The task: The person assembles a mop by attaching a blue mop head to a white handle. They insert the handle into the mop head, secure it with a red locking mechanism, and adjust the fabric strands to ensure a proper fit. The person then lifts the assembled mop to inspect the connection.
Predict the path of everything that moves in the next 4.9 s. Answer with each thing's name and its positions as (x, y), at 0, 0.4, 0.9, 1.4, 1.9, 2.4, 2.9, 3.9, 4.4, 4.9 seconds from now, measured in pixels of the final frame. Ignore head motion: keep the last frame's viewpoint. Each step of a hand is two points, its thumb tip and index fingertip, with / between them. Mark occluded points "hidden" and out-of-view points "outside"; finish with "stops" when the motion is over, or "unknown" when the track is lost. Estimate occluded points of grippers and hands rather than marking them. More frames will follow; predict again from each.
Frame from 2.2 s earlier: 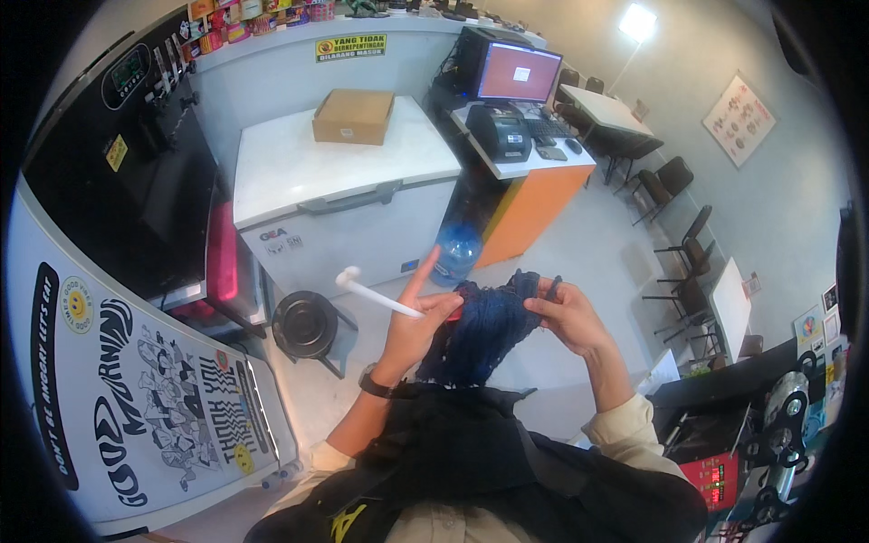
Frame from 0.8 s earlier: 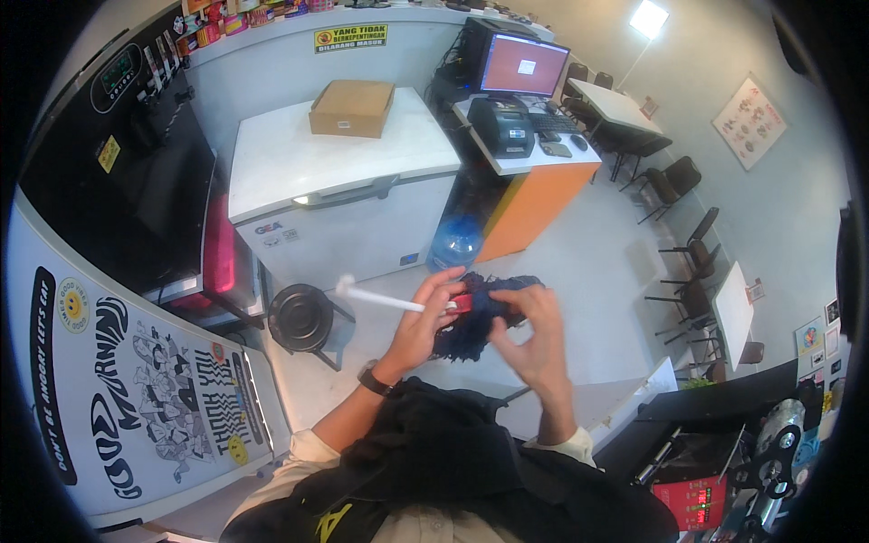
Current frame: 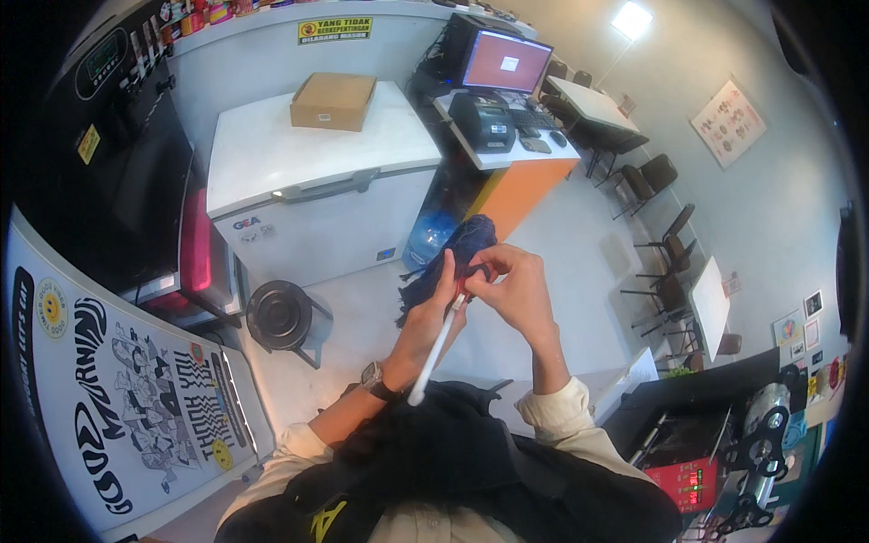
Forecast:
mop with blue strands, red-and-white clamp and metal pole: (459, 261) (453, 265) (450, 300) (440, 303) (426, 310) (416, 310) (429, 288) (457, 304) (457, 305) (450, 297)
left hand: (462, 312)/(441, 252) (454, 318)/(424, 253) (424, 327)/(433, 271) (405, 327)/(421, 268) (382, 317)/(406, 269) (370, 313)/(383, 272) (424, 258)/(435, 220) (455, 284)/(478, 261) (453, 284)/(466, 263) (447, 282)/(459, 258)
right hand: (476, 280)/(480, 265) (465, 307)/(456, 291) (498, 265)/(496, 263) (497, 260)/(495, 258) (494, 271)/(489, 267) (478, 298)/(461, 272) (472, 289)/(464, 254) (501, 305)/(503, 270) (491, 298)/(496, 254) (440, 309)/(485, 258)

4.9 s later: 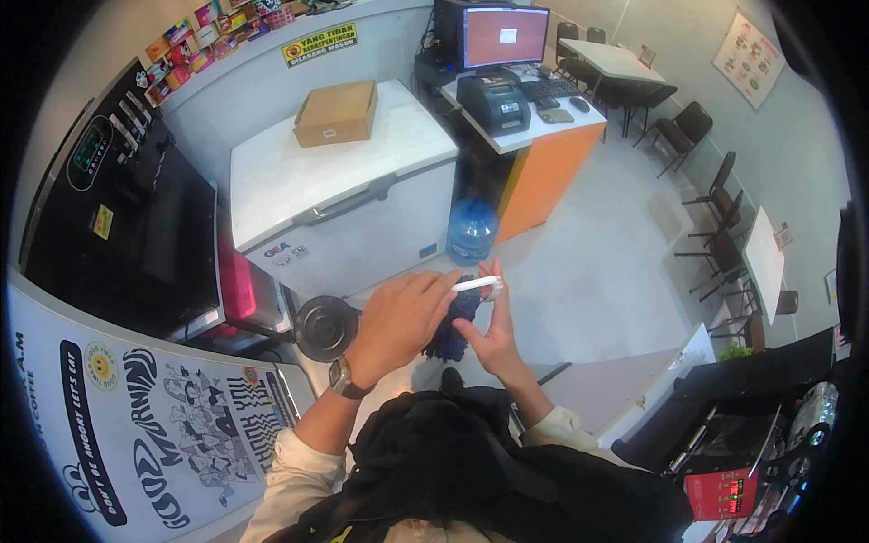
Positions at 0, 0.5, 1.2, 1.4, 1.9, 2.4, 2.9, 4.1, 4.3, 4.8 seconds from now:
mop with blue strands, red-and-white clamp and metal pole: (459, 312) (456, 308) (408, 292) (399, 303) (404, 303) (417, 293) (414, 280) (414, 270) (395, 288) (316, 319)
left hand: (448, 300)/(460, 272) (455, 304)/(451, 266) (413, 297)/(380, 261) (384, 299)/(372, 263) (386, 296)/(381, 257) (405, 298)/(413, 249) (428, 287)/(421, 247) (419, 271)/(415, 234) (387, 278)/(375, 249) (254, 305)/(227, 302)
right hand: (453, 323)/(498, 262) (431, 328)/(471, 263) (401, 353)/(404, 316) (434, 307)/(424, 295) (423, 284)/(413, 281) (436, 276)/(414, 259) (423, 281)/(410, 263) (419, 288)/(420, 261) (415, 301)/(412, 281) (466, 311)/(453, 310)

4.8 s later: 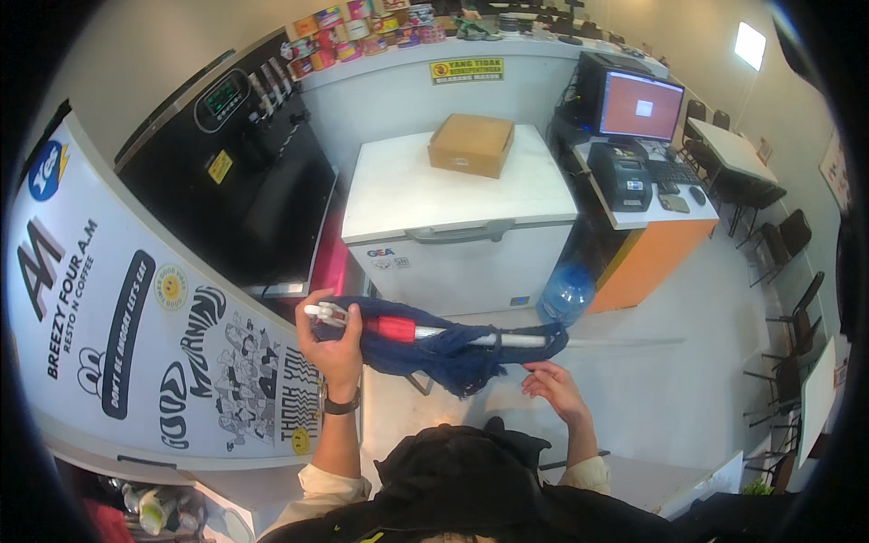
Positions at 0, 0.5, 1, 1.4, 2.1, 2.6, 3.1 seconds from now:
mop with blue strands, red-and-white clamp and metal pole: (407, 337) (399, 364) (384, 397) (457, 400) (459, 390) (435, 368) (452, 398)
left hand: (353, 303)/(329, 291) (326, 349)/(309, 341) (431, 373)/(405, 369) (485, 406)/(498, 377) (410, 415)/(410, 392) (476, 363)/(455, 337) (478, 386)/(480, 377)
right hand: (540, 373)/(528, 367) (669, 291)/(657, 302) (580, 199)/(554, 226) (608, 170)/(583, 213) (798, 166)/(782, 169) (710, 131)/(695, 139) (711, 157)/(677, 114)

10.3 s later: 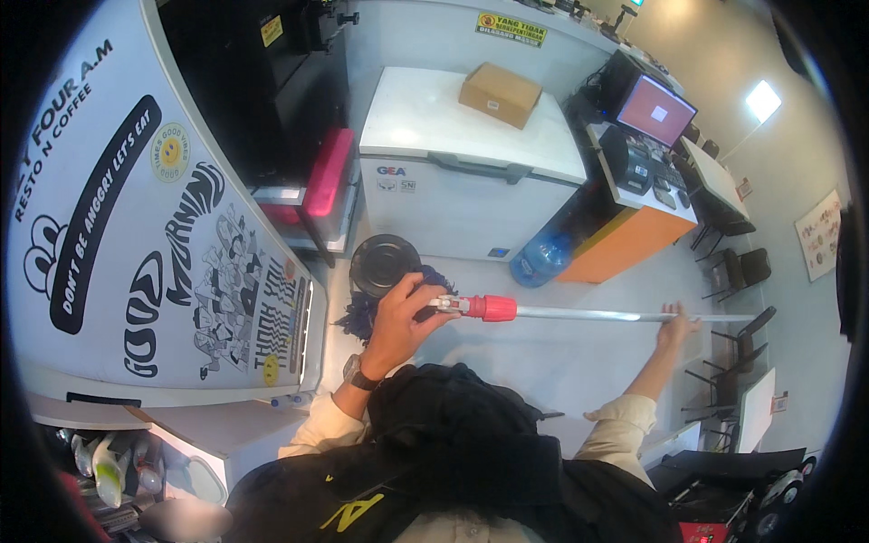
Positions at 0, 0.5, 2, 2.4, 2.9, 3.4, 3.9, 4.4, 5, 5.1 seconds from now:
mop with blue strands, red-and-white clamp and metal pole: (464, 307) (445, 306) (367, 331) (401, 332) (446, 305) (512, 256) (561, 261) (561, 263) (539, 242) (538, 238)
left hand: (451, 318)/(440, 292) (456, 334)/(457, 310) (422, 299)/(422, 271) (480, 293)/(470, 272) (521, 263)/(514, 248) (531, 268)/(532, 244) (572, 273)/(569, 254) (576, 283)/(578, 264) (543, 279)/(556, 256) (542, 281)/(557, 254)
right hand: (678, 303)/(697, 316) (460, 344)/(455, 315) (394, 295)/(389, 292) (446, 297)/(435, 283) (471, 278)/(467, 268) (529, 288)/(533, 280) (567, 284)/(574, 261) (575, 292)/(580, 279) (537, 296)/(552, 262) (531, 294)/(543, 253)

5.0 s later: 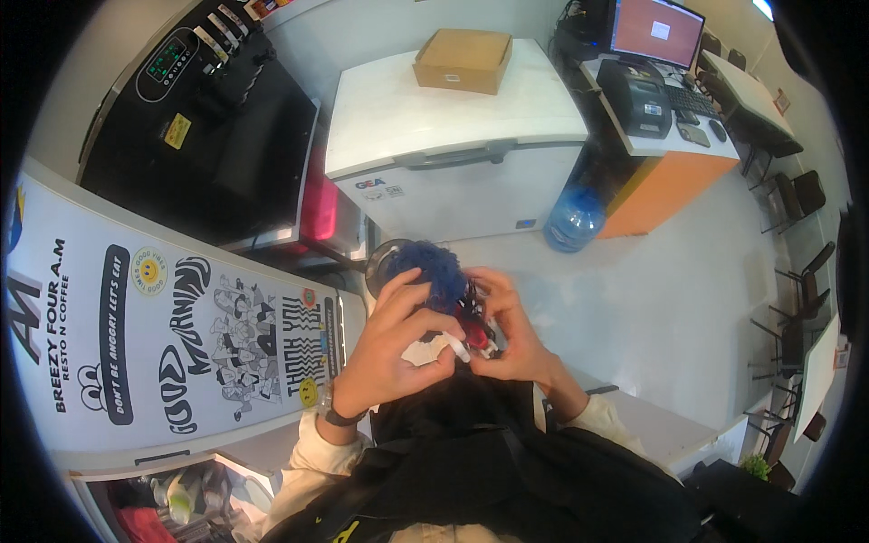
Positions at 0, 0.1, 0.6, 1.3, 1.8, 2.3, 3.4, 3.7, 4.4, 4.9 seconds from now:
mop with blue strands, red-and-white clamp and metal pole: (451, 296) (448, 292) (433, 293) (418, 298) (414, 300) (397, 307) (381, 293) (390, 297) (368, 303) (366, 286)
left hand: (447, 350)/(453, 326) (444, 354)/(451, 326) (463, 390)/(521, 348) (439, 352)/(440, 340) (397, 343)/(410, 316) (411, 337)/(372, 304) (388, 314)/(344, 266) (386, 311)/(348, 278) (352, 313)/(327, 277) (379, 308)/(336, 268)
right hand: (466, 353)/(479, 311) (458, 352)/(467, 301) (427, 335)/(458, 265) (430, 332)/(461, 268) (428, 352)/(440, 351) (422, 361)/(448, 355) (450, 296)/(476, 280) (473, 263)/(464, 257) (470, 288)/(435, 276) (430, 296)/(412, 268)

